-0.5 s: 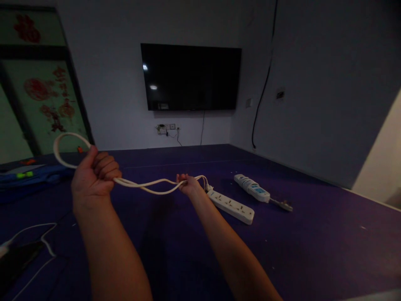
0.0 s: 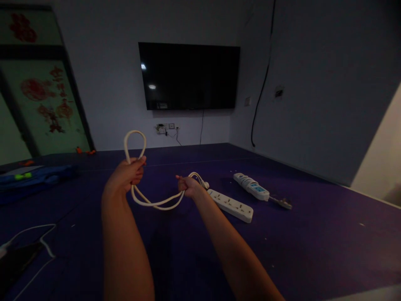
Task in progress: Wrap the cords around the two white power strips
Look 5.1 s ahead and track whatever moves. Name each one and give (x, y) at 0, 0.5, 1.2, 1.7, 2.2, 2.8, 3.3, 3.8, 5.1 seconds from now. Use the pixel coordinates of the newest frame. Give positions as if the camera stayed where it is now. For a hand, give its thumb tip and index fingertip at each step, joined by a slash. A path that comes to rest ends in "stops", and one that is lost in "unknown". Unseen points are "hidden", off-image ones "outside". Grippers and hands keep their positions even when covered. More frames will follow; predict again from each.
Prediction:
white power strip with cream cord: (230, 205) (224, 197) (221, 202) (220, 204) (216, 204) (213, 203) (206, 203) (203, 203) (202, 203)
left hand: (147, 158)/(142, 165) (166, 189)/(170, 185) (189, 204)/(186, 202) (200, 194)/(191, 193) (198, 184)/(192, 186) (190, 168)/(186, 179) (179, 161)/(186, 169) (184, 165)/(186, 170) (190, 170)/(190, 178)
right hand: (179, 179)/(177, 178) (185, 168)/(182, 172) (182, 176)/(183, 182) (180, 166)/(185, 179) (180, 166)/(182, 181) (191, 176)/(185, 172) (192, 171)/(186, 169) (190, 172)/(187, 170) (190, 166)/(193, 156)

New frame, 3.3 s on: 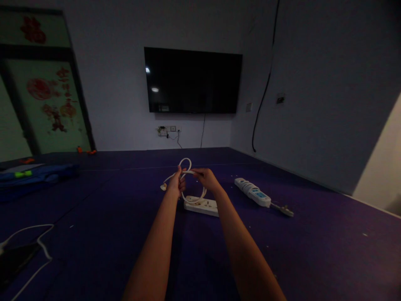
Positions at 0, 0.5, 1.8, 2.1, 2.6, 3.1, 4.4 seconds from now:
left hand: (181, 164)/(187, 172) (185, 168)/(188, 173) (192, 174)/(191, 181) (190, 169)/(190, 177) (177, 163)/(180, 174) (182, 167)/(179, 174) (176, 167)/(179, 178)
right hand: (194, 175)/(187, 173) (192, 176)/(188, 174) (192, 170)/(195, 159) (191, 171)/(190, 161) (186, 173)/(187, 171) (187, 180)/(189, 162) (190, 171)/(191, 171)

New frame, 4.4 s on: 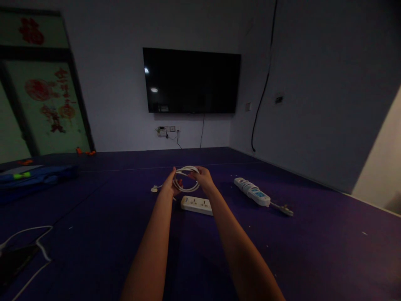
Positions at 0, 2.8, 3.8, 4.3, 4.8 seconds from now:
left hand: (175, 167)/(178, 178) (183, 172)/(177, 162) unknown
right hand: (189, 172)/(190, 171) (188, 155)/(186, 167) (174, 171)/(179, 183) (221, 173)/(222, 181) unknown

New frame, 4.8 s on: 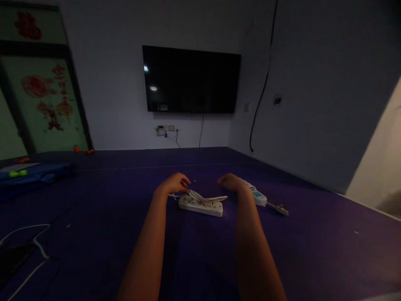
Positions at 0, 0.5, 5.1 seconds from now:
white power strip with cream cord: (201, 206) (199, 206) (96, 204)
left hand: (187, 194)/(191, 187) (180, 192)/(184, 188) (139, 166)/(133, 174)

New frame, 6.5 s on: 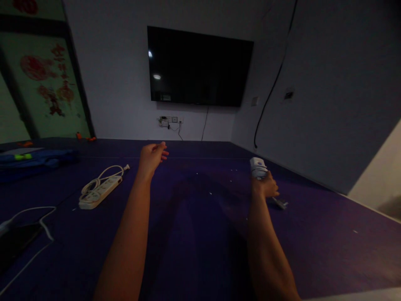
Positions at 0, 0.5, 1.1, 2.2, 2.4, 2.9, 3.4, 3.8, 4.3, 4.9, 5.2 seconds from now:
white power strip with blue sockets: (261, 173) (233, 137) (197, 144) (206, 140) (209, 142) (197, 145) (183, 175) (206, 141) (207, 171) (222, 138) (209, 137)
left hand: (164, 143)/(167, 149) (184, 153)/(180, 150) (182, 158)/(175, 168) (165, 162)/(162, 164) (188, 166)/(177, 144) (188, 154)/(185, 155) (162, 147)/(157, 150) (150, 150)/(146, 158) (137, 138)/(135, 146) (166, 158)/(159, 162) (206, 157)/(196, 165)
right hand: (254, 177)/(267, 174) (228, 142)/(237, 134) (193, 150)/(195, 141) (209, 145)/(210, 138) (207, 141)/(209, 143) (196, 147)/(200, 147) (193, 186)/(185, 163) (208, 150)/(212, 140) (214, 178)/(210, 162) (227, 146)/(227, 136) (209, 143)/(213, 139)

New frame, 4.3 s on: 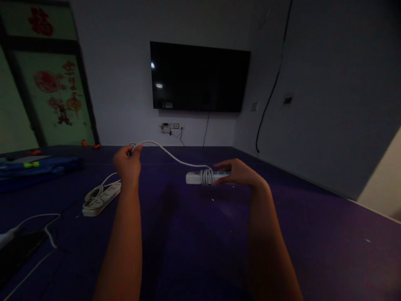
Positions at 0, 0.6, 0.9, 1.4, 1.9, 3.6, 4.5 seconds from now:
white power strip with blue sockets: (208, 177) (220, 145) (207, 145) (197, 149) (189, 170) (210, 171) (227, 144)
left hand: (140, 146)/(138, 153) (167, 165)/(161, 169) (207, 163)/(197, 170) (190, 155)/(183, 167) (166, 154)/(157, 164) (143, 145)/(142, 157) (175, 160)/(165, 168)
right hand: (215, 184)/(211, 168) (227, 152)/(227, 142) (210, 149)/(214, 145) (200, 156)/(206, 149) (194, 177)/(195, 164) (221, 175)/(218, 165) (229, 149)/(234, 146)

